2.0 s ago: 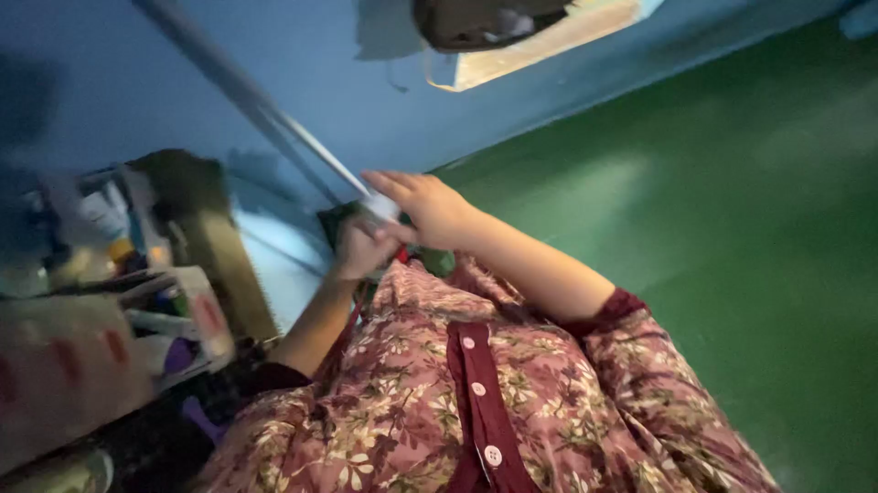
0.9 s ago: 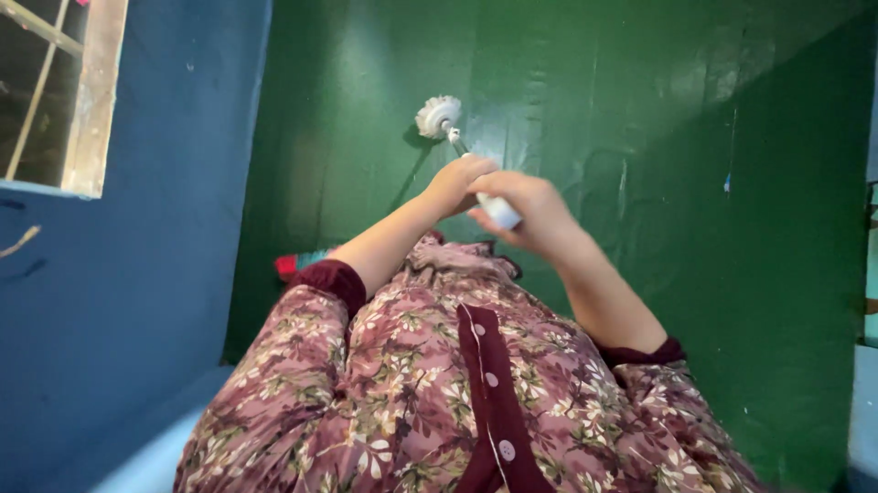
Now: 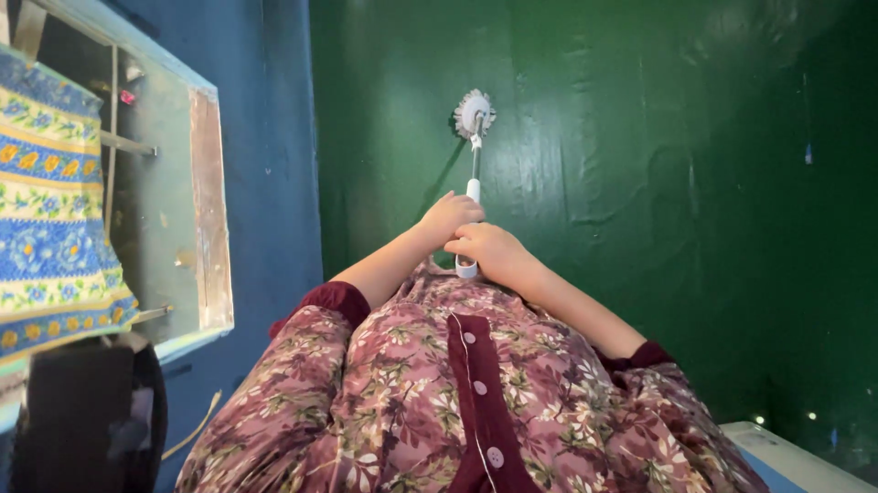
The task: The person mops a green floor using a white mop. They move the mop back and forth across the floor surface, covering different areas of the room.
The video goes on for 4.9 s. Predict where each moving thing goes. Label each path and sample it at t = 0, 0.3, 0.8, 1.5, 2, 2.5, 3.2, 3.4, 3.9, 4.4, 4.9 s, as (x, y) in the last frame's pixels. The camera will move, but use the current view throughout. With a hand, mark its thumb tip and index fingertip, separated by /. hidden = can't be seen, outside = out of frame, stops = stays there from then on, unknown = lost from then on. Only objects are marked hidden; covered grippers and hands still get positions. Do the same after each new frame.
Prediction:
white spin mop: (475, 175) (467, 161) (478, 142) (492, 138) (504, 147) (493, 144) (474, 76) (458, 109) (436, 120) (451, 101) (540, 172)
left hand: (470, 231)/(482, 219) (479, 206)/(485, 195) (481, 215)/(479, 185) (453, 238)/(445, 226) (450, 240)/(442, 233) (483, 194)/(488, 166) (463, 170)/(471, 131) (457, 174)/(464, 128) (456, 171)/(465, 146) (479, 163)/(491, 151) (546, 231)/(575, 216)
right hand: (463, 255)/(452, 249) (455, 261)/(463, 223) (501, 234)/(481, 213) (521, 215)/(512, 203) (534, 227)/(530, 208) (529, 223)/(517, 223) (507, 136)/(496, 126) (477, 168)/(473, 162) (447, 191)/(441, 175) (476, 186)/(468, 164) (559, 258)/(558, 248)

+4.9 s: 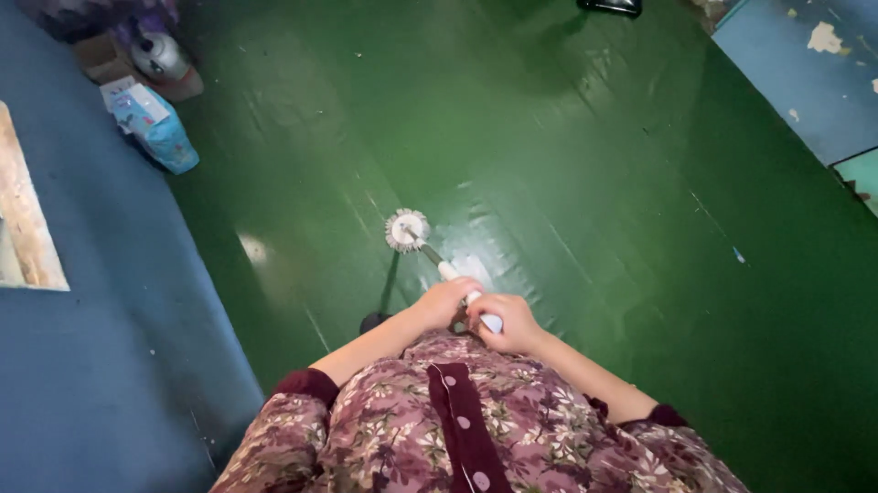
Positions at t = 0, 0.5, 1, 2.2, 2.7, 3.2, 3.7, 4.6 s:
white spin mop: (440, 264) (408, 208) (460, 259) (452, 249) (459, 232) (495, 234) (465, 222) (457, 199)
left hand: (467, 310)/(484, 289) (422, 274)/(415, 234) (401, 298)/(397, 266) (415, 285)/(410, 265) (403, 294)/(404, 279) (400, 305)/(400, 291) (396, 296)/(397, 283) (396, 294)/(398, 282)
right hand: (478, 328)/(473, 320) (428, 253)/(425, 243) (493, 320)/(493, 314) (487, 279)/(488, 276) (505, 281)/(503, 274) (540, 257)/(540, 254) (498, 273)/(498, 262) (487, 239)/(486, 229)

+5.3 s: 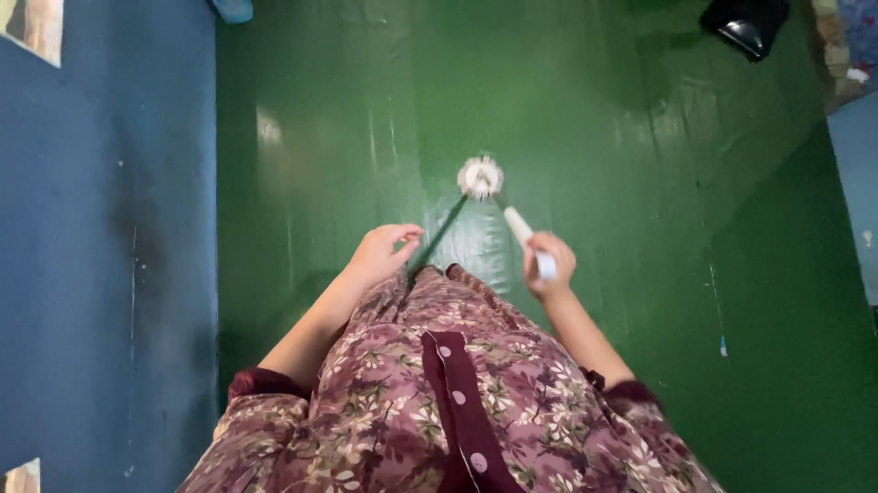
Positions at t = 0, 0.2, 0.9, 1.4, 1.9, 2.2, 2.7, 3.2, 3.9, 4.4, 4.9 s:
white spin mop: (508, 210) (518, 160) (496, 221) (494, 150) (511, 202) (500, 156) (505, 120) (443, 199) (389, 219) (446, 81) (440, 161)
left hand: (416, 245)/(420, 234) (407, 250)/(412, 238) (394, 216)/(372, 178) (407, 209)/(391, 165) (378, 243)/(356, 210) (397, 223)/(375, 188) (328, 250)/(301, 223) (307, 256)/(291, 221) (305, 261)/(297, 223) (299, 243)/(275, 210) (327, 246)/(315, 209)
right hand: (527, 248)/(531, 246) (527, 203)/(530, 195) (517, 282)/(521, 280) (511, 205)/(516, 195) (541, 276)/(543, 274) (524, 210)/(528, 200) (507, 173)/(518, 163) (468, 279)/(468, 269) (415, 311)/(415, 303) (438, 140)/(444, 125) (463, 233)/(464, 220)

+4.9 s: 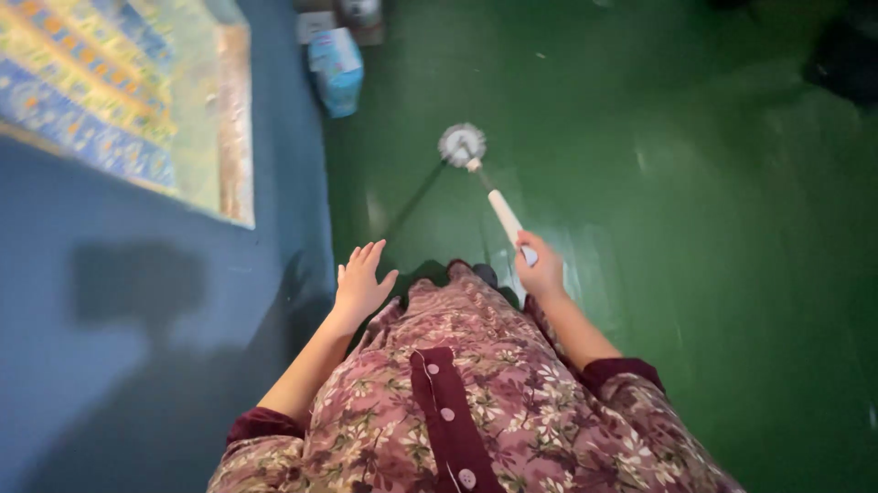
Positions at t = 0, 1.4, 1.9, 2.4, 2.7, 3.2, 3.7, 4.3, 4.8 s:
white spin mop: (491, 190) (480, 267) (478, 242) (491, 212) (510, 236) (500, 228) (488, 250) (485, 222) (497, 218)
left hand: (394, 274)/(383, 242) (425, 287)/(420, 257) (420, 288)/(411, 258) (416, 287)/(406, 256) (416, 287)/(407, 257) (411, 287)/(403, 256) (412, 284)/(407, 250) outside (415, 286)/(398, 249)
right hand: (519, 255)/(519, 243) (506, 352)/(502, 340) (485, 309)/(484, 299) (520, 275)/(517, 264) (555, 302)/(551, 296) (542, 275)/(535, 271) (522, 318)/(518, 311) (516, 286)/(508, 275) (508, 278)/(509, 263)

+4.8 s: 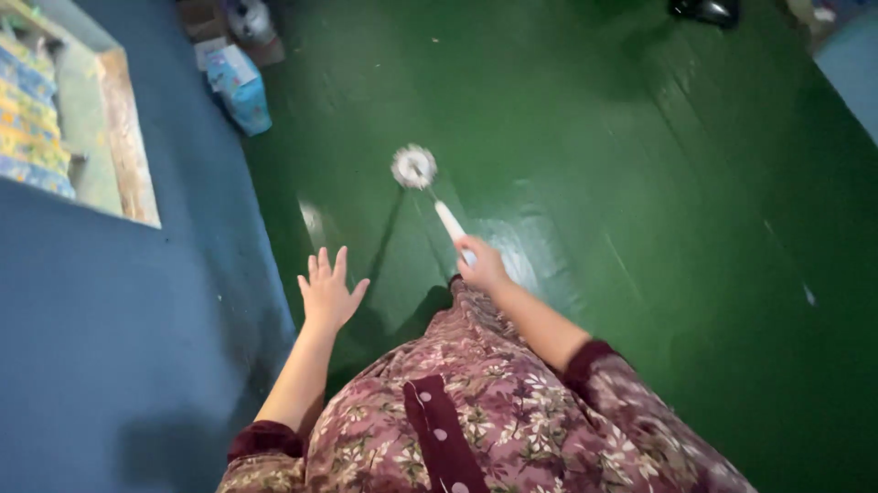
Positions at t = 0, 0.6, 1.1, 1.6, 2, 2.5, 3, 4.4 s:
white spin mop: (438, 203) (465, 289) (446, 230) (470, 284) (445, 201) (510, 275) (515, 226) (443, 163)
left hand: (367, 284)/(343, 250) (372, 282)/(351, 245) (372, 293)/(350, 257) (381, 296)/(362, 261) (370, 298)/(351, 264) (368, 279)/(353, 244) (381, 277)/(368, 244) (396, 266)/(381, 230)
right hand: (459, 259)/(457, 245) (497, 363)/(495, 353) (480, 280)/(478, 272) (524, 355)/(525, 353) (475, 250)/(474, 244) (570, 350)/(569, 344) (556, 306)/(554, 286) (474, 214)/(475, 211)

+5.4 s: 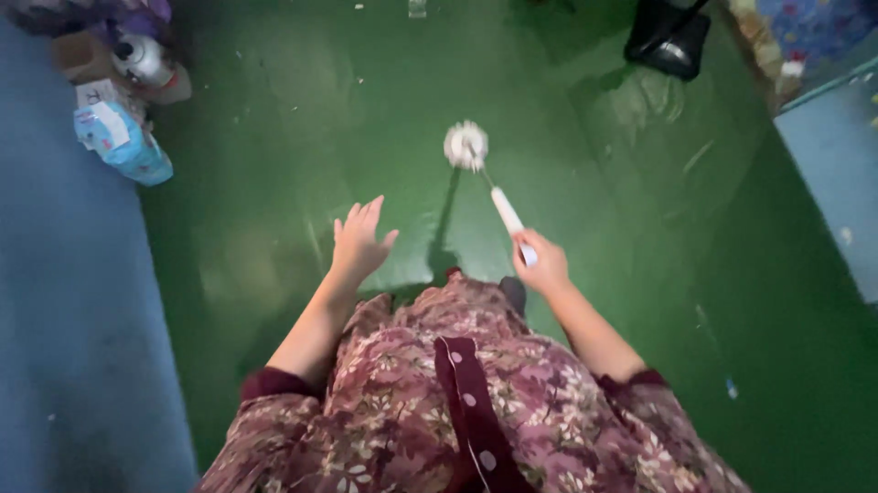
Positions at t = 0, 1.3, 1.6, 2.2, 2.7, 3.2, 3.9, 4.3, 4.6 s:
white spin mop: (494, 189) (532, 134) (544, 204) (526, 175) (525, 191) (509, 223) (510, 173) (533, 165) (522, 211)
left hand: (393, 235)/(380, 197) (463, 243)/(452, 210) (456, 241)/(450, 206) (463, 238)/(462, 206) (442, 246)/(433, 215) (460, 244)/(451, 214) (428, 249)/(417, 219) (414, 253)/(400, 223) (407, 259)/(392, 232)
right hand: (518, 248)/(517, 243) (543, 185)/(547, 171) (577, 248)/(580, 245) (539, 227)/(545, 223) (547, 239)/(552, 233) (547, 259)/(552, 255) (521, 225)/(520, 214) (539, 221)/(538, 210) (569, 268)/(565, 261)

